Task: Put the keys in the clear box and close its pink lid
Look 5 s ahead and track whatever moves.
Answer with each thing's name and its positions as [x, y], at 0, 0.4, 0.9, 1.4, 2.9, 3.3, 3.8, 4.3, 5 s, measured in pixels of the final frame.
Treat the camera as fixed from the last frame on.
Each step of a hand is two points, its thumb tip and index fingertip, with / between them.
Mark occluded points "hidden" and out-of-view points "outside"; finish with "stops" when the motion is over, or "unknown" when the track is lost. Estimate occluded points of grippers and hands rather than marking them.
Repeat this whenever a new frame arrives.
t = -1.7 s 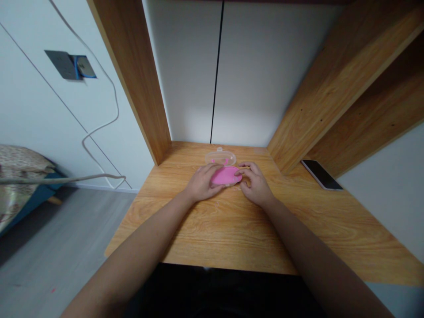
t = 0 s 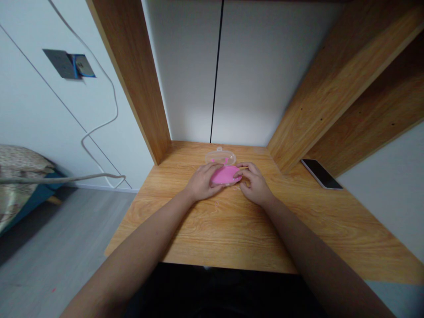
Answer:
right hand: [243, 181]/[235, 177] [242, 182]/[235, 178] [237, 183]/[235, 179] [236, 183]/[236, 180] [244, 174]/[241, 171] [239, 180]/[238, 178] [239, 181]/[239, 180] [240, 178]/[238, 176] [243, 179]/[238, 174]

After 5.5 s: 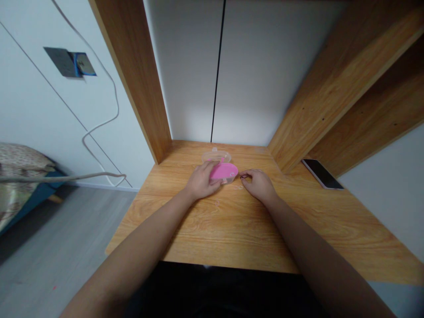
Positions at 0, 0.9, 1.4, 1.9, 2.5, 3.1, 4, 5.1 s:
small black ring: [242, 177] [241, 169] [237, 172] [237, 172] [237, 171] [237, 170] [232, 168] [233, 168]
right hand: [244, 179]/[240, 176] [244, 170]/[242, 170] [240, 173]/[238, 170] [241, 172]/[239, 171] [243, 175]/[235, 169] [243, 177]/[234, 172] [241, 187]/[239, 185] [240, 184]/[240, 184]

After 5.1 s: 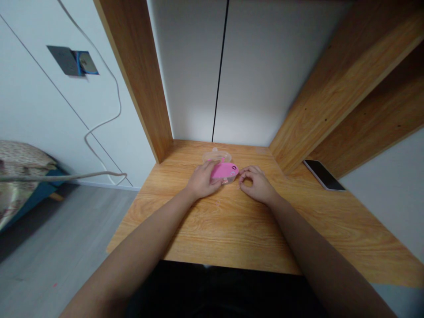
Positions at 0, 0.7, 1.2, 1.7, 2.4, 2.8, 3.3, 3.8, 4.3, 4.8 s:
small silvery ring: [240, 185] [237, 186] [232, 189] [218, 200] [224, 195] [228, 189] [234, 178] [239, 173] stops
right hand: [241, 184]/[241, 184] [239, 188]/[237, 187] [235, 192]/[233, 193] [220, 202]/[217, 204] [225, 195]/[218, 198] [230, 191]/[225, 191] [238, 182]/[234, 181] [242, 175]/[240, 174] [239, 175]/[235, 171] [238, 177]/[235, 175]

